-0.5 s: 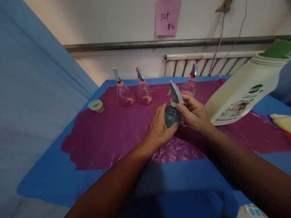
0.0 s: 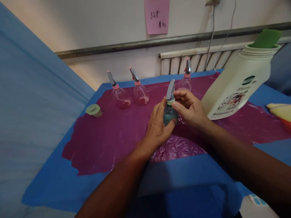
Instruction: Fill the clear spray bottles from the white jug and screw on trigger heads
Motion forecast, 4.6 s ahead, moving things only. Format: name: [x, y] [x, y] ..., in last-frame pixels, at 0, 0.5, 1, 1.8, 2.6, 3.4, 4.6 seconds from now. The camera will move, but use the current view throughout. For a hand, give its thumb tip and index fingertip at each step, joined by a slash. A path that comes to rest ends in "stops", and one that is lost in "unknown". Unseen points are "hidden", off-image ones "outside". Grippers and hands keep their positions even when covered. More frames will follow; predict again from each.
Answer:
right hand: [170, 104]/[172, 96] [169, 103]/[171, 85] [172, 103]/[174, 86] [168, 105]/[182, 95] [174, 102]/[176, 92] [173, 103]/[180, 96] [172, 105]/[178, 85]

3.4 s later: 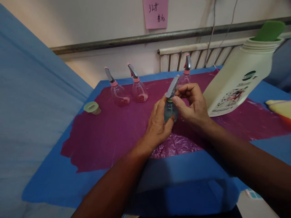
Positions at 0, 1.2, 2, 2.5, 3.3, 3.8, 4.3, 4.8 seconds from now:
right hand: [172, 99]/[179, 92] [171, 102]/[177, 81] [170, 102]/[177, 82] [172, 102]/[177, 80] [168, 103]/[177, 80] [169, 104]/[177, 81] [170, 103]/[175, 84] [170, 103]/[175, 91]

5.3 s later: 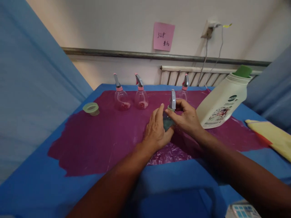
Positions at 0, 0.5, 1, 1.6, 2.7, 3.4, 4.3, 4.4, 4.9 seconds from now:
teal translucent spray bottle: [168, 121] [168, 100] [165, 101] [166, 98] stops
grey and green trigger head: [173, 101] [174, 80] [168, 83] stops
clear pink spray bottle: [141, 100] [141, 100] [141, 100] [141, 100] [165, 118] [165, 122] stops
grey and pink trigger head: [139, 81] [139, 81] [139, 81] [140, 82] [169, 100] [171, 102] [169, 104] stops
left hand: [171, 126]/[163, 104] [169, 125]/[169, 113] [172, 128]/[173, 122] [171, 130]/[171, 129] [171, 123]/[165, 110] [171, 125]/[168, 113] stops
right hand: [166, 110]/[170, 106] [169, 89]/[172, 84] [168, 91]/[170, 80] [139, 85]/[143, 78] [167, 108]/[169, 97] [166, 113]/[171, 101] [167, 115]/[173, 100] stops

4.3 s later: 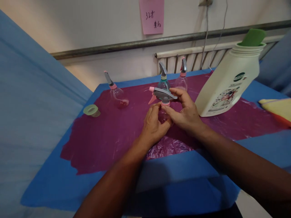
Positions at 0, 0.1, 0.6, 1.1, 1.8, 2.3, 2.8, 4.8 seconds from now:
clear pink spray bottle: [164, 115] [164, 115] [164, 114] [164, 115] [164, 115] [165, 116] [166, 115] [166, 109]
grey and pink trigger head: [164, 95] [164, 95] [164, 95] [164, 95] [165, 95] [166, 94] [166, 93] [98, 142]
left hand: [171, 117]/[165, 104] [171, 117]/[166, 104] [172, 117]/[166, 104] [171, 117]/[166, 105] [171, 118]/[167, 106] [172, 118]/[166, 104] [172, 118]/[167, 105] [167, 116]/[157, 105]
right hand: [164, 108]/[168, 90] [165, 107]/[169, 90] [166, 108]/[168, 89] [164, 108]/[169, 89] [164, 109]/[168, 88] [164, 109]/[170, 87] [165, 108]/[170, 88] [152, 129]/[145, 126]

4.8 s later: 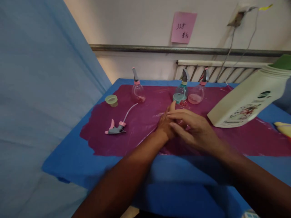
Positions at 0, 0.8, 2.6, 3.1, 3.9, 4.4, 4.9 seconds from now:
white jug with green spout: [250, 99] [246, 97] [248, 104] [250, 103] [256, 99] [259, 98] [261, 97]
left hand: [181, 117]/[172, 105] [185, 121]/[172, 99] [181, 119]/[177, 101] [180, 120]/[178, 102] stops
right hand: [173, 124]/[166, 120] [256, 99]/[259, 97] [263, 89]/[258, 82] [262, 87]/[258, 80] [268, 81]/[263, 76] [268, 81]/[264, 76] [266, 79]/[262, 72]

